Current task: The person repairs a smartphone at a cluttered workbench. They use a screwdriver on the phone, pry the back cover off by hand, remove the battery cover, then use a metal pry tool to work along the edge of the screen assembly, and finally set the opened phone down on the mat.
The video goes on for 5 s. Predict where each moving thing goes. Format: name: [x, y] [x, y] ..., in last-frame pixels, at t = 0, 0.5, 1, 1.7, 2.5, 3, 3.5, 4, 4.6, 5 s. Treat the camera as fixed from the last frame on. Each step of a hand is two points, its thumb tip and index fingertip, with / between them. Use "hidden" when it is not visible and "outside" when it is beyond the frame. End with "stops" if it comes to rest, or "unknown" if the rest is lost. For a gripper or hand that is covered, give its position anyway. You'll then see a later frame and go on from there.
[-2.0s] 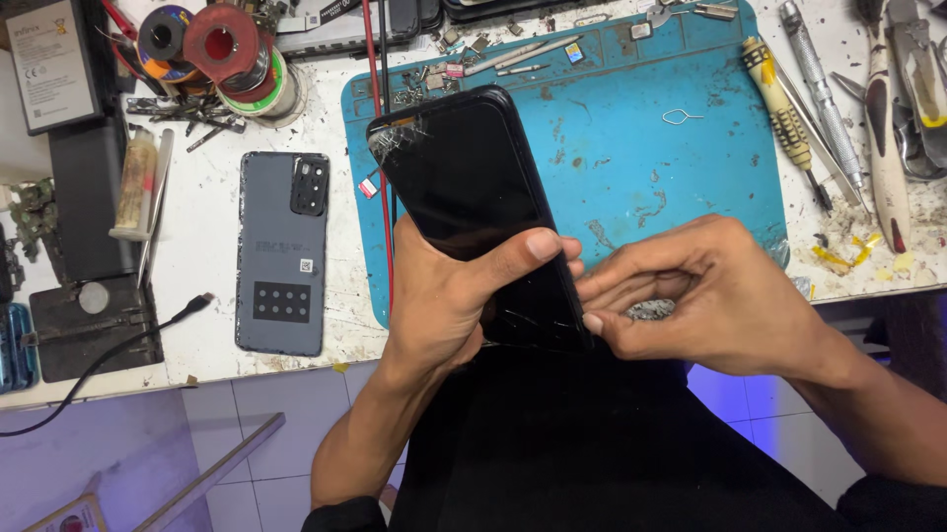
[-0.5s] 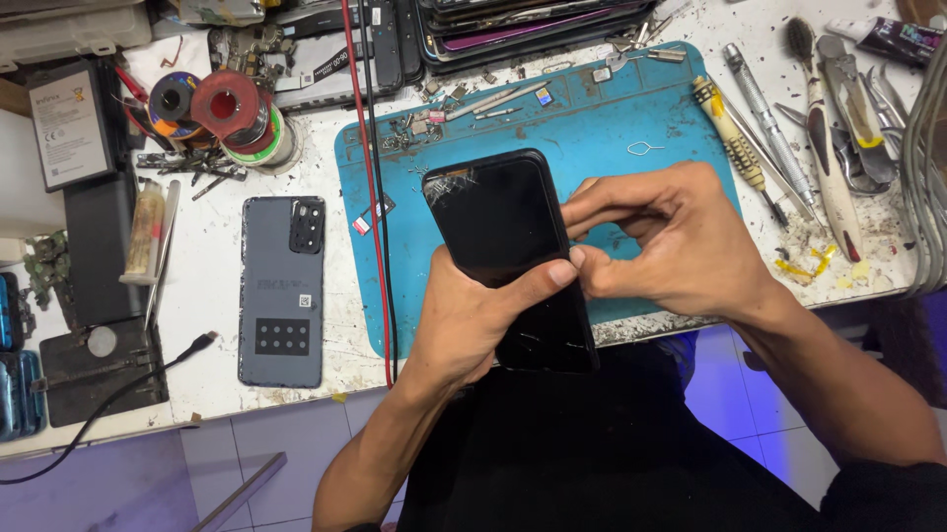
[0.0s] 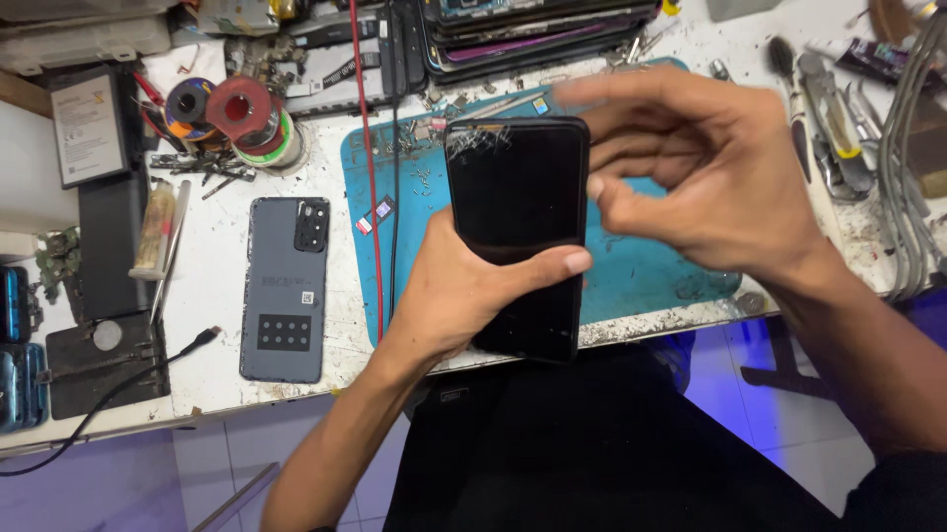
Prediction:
smartphone with cracked screen: [518, 233] [547, 200] [524, 205] [529, 200] [685, 213] [725, 222] [697, 221] [633, 192] [655, 117] [520, 203]
left hand: [579, 261]/[560, 230] [607, 215]/[597, 163] [593, 229]/[558, 159] [608, 237]/[518, 123] [671, 284]/[654, 176] [707, 276]/[703, 190] [653, 259]/[654, 201] [649, 185]/[711, 111] [775, 235]/[582, 54] [545, 205]/[555, 193]
right hand: [614, 191]/[592, 104] [639, 193]/[638, 33] [610, 167]/[592, 69] [647, 122]/[629, 92] [795, 206]/[732, 160] [826, 200]/[797, 170] [816, 217]/[811, 201] [768, 237]/[735, 178] [704, 229]/[703, 210] [671, 305]/[633, 267]

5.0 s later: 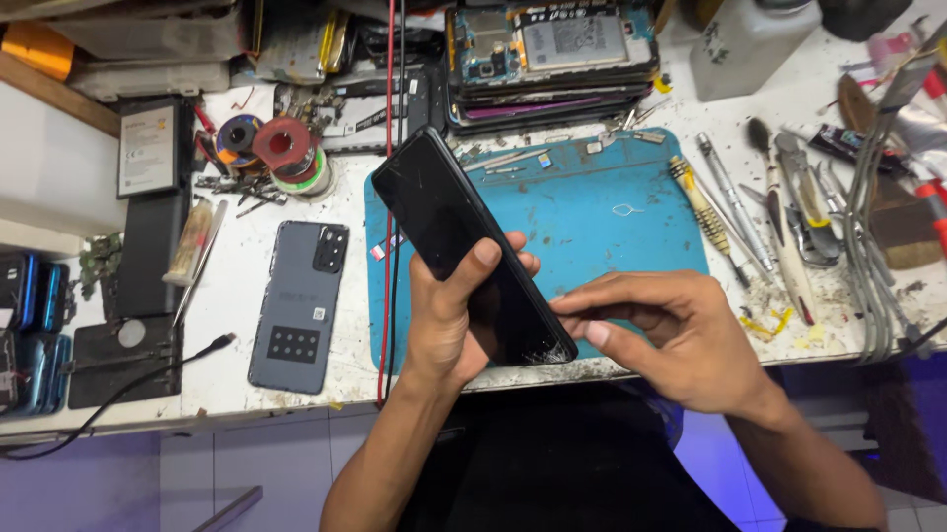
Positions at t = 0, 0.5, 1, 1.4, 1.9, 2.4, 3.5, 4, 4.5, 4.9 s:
smartphone with cracked screen: [473, 244] [440, 255] [450, 274] [472, 277] [483, 282] [494, 292] [545, 232] [561, 246] [588, 269] [612, 296]
left hand: [491, 246]/[504, 239] [482, 271]/[472, 245] [499, 293]/[498, 266] [524, 299]/[525, 279] [533, 311]/[527, 285] [542, 320]/[544, 289] [575, 296]/[501, 192] [591, 297]/[512, 188] [606, 319]/[546, 202] [606, 347]/[581, 229]
right hand: [588, 334]/[561, 302] [555, 350]/[529, 320] [535, 349]/[510, 267] [547, 334]/[535, 287] [545, 311]/[535, 239] [554, 286]/[530, 198] [638, 209]/[641, 184] [650, 223]/[647, 200] [691, 271]/[650, 215] [706, 303]/[636, 234]

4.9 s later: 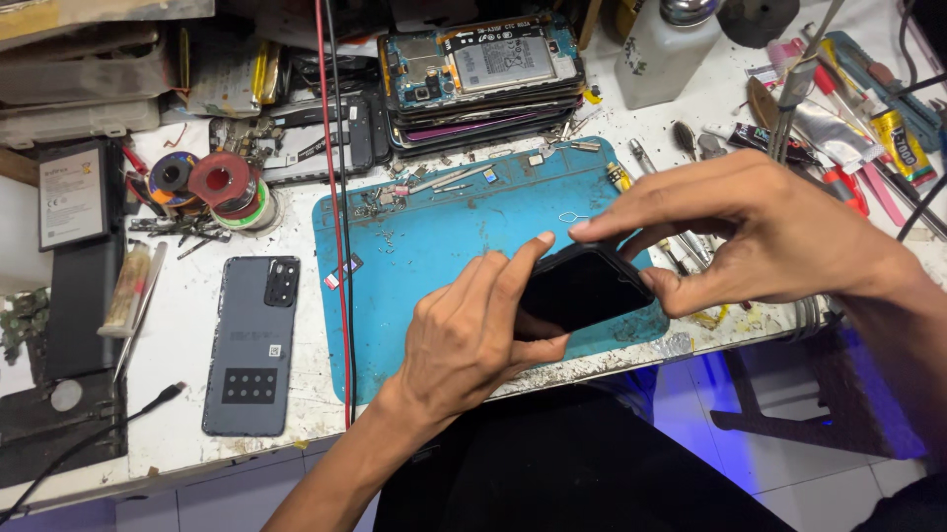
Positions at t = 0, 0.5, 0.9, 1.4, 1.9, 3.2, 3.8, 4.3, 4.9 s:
smartphone with cracked screen: [574, 293] [527, 296] [487, 305] [419, 267] [407, 265] [430, 306] [442, 318] [443, 305] [450, 275]
black plastic phone midframe: hidden hidden hidden [419, 267] [407, 262] [432, 304] [445, 316] [445, 302] [452, 266]
left hand: [574, 342]/[539, 232] [500, 304]/[531, 247] [490, 304]/[524, 249] [403, 256]/[458, 199] [343, 244]/[455, 203] [212, 298]/[393, 229] [443, 368]/[413, 256] [454, 344]/[402, 245] [447, 278]/[407, 231]
right hand: [659, 290]/[589, 232] [620, 295]/[603, 272] [620, 299]/[569, 265] [550, 290]/[540, 261] [429, 379]/[412, 338] [529, 358]/[504, 237] [535, 364]/[506, 270] [531, 345]/[509, 284] [561, 294]/[533, 270]

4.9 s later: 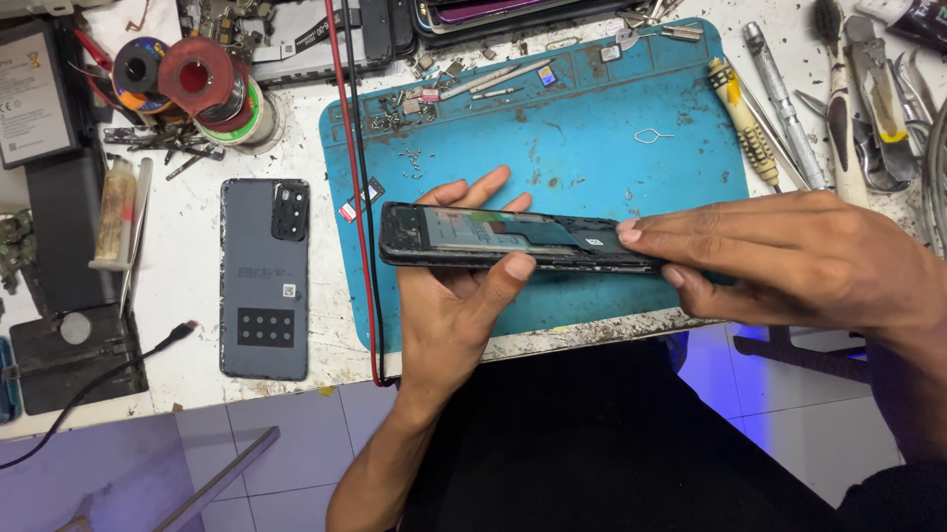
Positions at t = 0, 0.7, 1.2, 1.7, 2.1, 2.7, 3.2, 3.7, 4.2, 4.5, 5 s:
smartphone with cracked screen: [525, 248] [538, 249] [526, 251] [519, 232] [502, 210] [502, 230] [489, 255] [483, 246] [470, 221] [466, 208] [453, 205]
black plastic phone midframe: [528, 236] [541, 225] [529, 227] [522, 211] [511, 192] [517, 201] [514, 212] [508, 185] [496, 154] [483, 145] [448, 117]
left hand: [527, 260]/[467, 184] [543, 251]/[475, 173] [530, 252]/[468, 172] [519, 225]/[461, 160] [494, 200]/[452, 149] [504, 239]/[449, 155] [493, 278]/[440, 181] [482, 271]/[448, 188] [467, 247]/[446, 171] [463, 229]/[434, 159] [452, 227]/[431, 162]
right hand: [675, 279]/[642, 247] [685, 249]/[658, 221] [679, 246]/[642, 224] [651, 220]/[631, 195] [633, 195]/[614, 172] [638, 199]/[619, 171] [633, 192]/[614, 169] [625, 157]/[608, 129] [614, 130]/[609, 86] [605, 135]/[609, 69] [600, 138]/[613, 77]

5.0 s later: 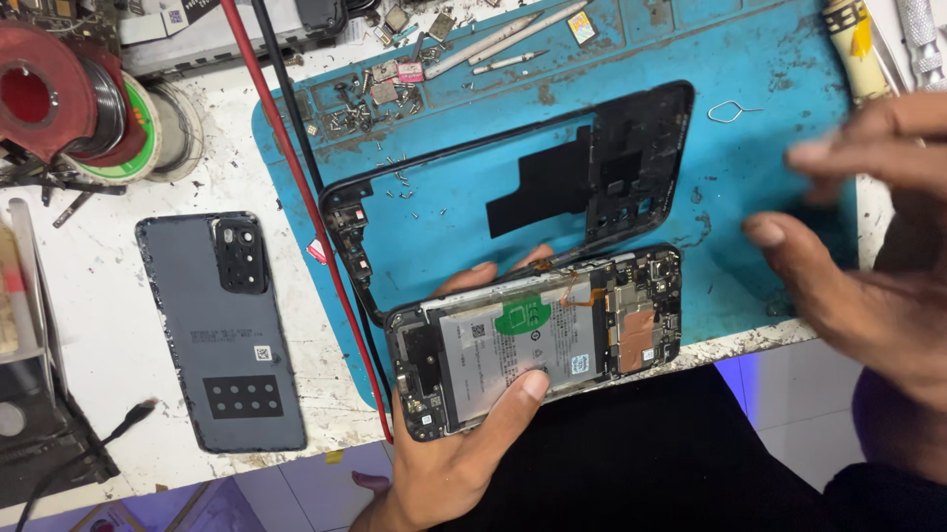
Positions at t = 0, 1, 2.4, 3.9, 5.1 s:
smartphone with cracked screen: [536, 343] [494, 333] [506, 351] [489, 498] outside
black plastic phone midframe: [511, 199] [525, 219] [591, 279] [737, 54] outside
left hand: [539, 377]/[493, 272] [501, 373]/[463, 268] [494, 349]/[482, 294] outside/[450, 400] outside/[406, 486]
right hand: [742, 214]/[794, 141] [604, 324]/[591, 272] [629, 302]/[586, 238] [906, 18]/outside outside

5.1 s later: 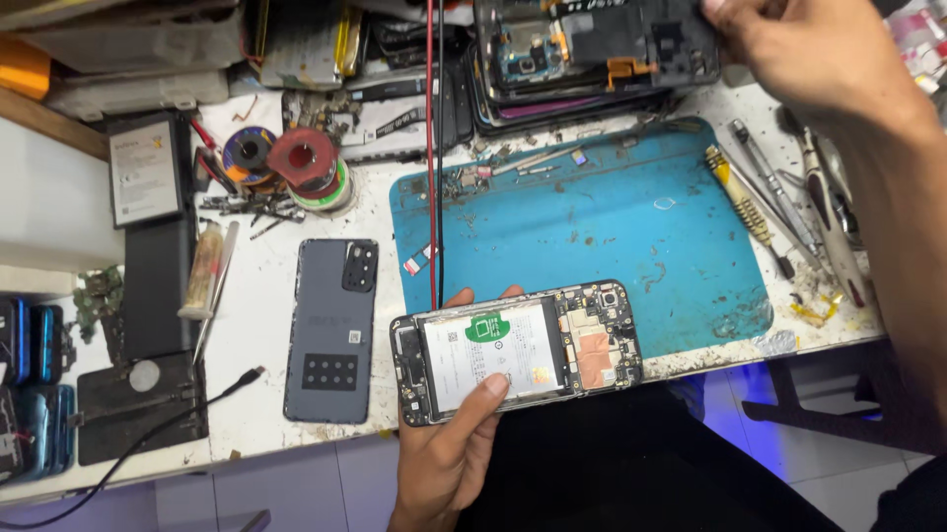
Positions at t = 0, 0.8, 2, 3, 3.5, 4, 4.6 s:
smartphone with cracked screen: [515, 352] [525, 361] [530, 352] [594, 342] [586, 349] [605, 323] [600, 371]
black plastic phone midframe: [607, 41] outside hidden hidden hidden hidden hidden
left hand: [497, 378]/[466, 297] [513, 387]/[482, 303] [509, 385]/[474, 292] [648, 384]/[583, 286] [635, 372]/[571, 312] [595, 382]/[551, 265] [592, 388]/[590, 361]
right hand: outside/[717, 46] outside outside [643, 358]/[661, 325] [630, 369]/[649, 331] [643, 367]/[637, 349] [672, 367]/[700, 281]

